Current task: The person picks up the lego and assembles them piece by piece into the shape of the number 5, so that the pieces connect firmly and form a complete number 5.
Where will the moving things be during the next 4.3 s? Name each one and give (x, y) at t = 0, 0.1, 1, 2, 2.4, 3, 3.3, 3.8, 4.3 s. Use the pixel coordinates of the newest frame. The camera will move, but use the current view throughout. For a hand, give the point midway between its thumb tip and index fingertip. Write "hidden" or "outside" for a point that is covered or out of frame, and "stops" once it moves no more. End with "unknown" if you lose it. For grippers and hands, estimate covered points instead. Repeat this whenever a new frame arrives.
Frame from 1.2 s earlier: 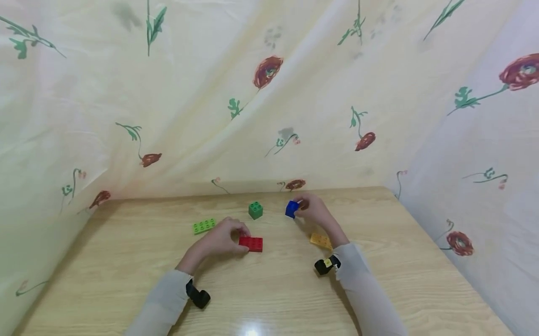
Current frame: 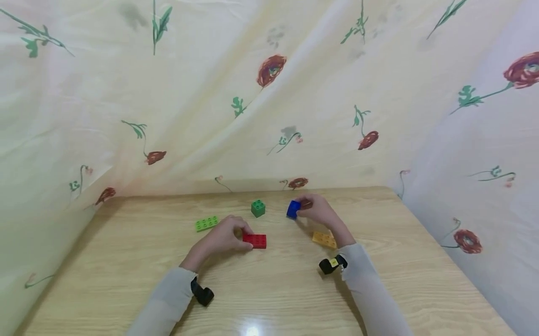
blue square lego brick: (293, 210) (292, 209) (264, 218) (262, 226) (260, 227) stops
right hand: (305, 207) (303, 206) (277, 216) (272, 223) (270, 224) stops

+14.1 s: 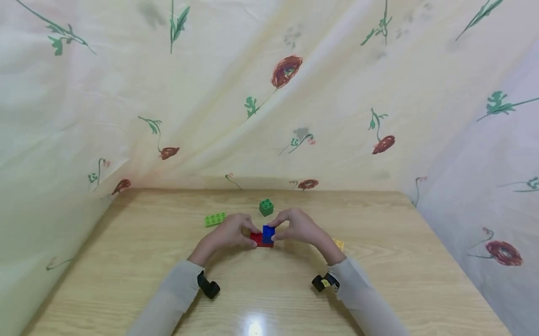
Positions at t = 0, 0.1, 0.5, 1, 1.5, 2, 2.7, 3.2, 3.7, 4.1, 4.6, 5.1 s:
yellow flat lego piece: (339, 245) (339, 245) (339, 245) (339, 245) (339, 245) (339, 245) (331, 244) (312, 226) (272, 216) (264, 223) (262, 227) (262, 229)
right hand: (277, 232) (278, 233) (279, 233) (279, 233) (281, 231) (320, 235) (344, 247) (324, 229) (284, 219) (277, 224) (275, 228) (275, 230)

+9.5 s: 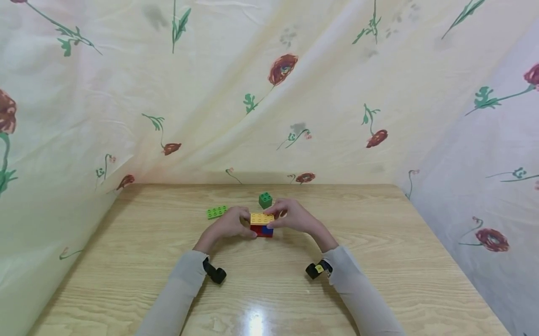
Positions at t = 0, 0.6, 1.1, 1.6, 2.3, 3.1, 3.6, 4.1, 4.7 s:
left hand: (266, 232) (266, 232) (266, 233) (266, 233) (266, 232) (264, 228) (263, 196) (272, 200) (274, 202)

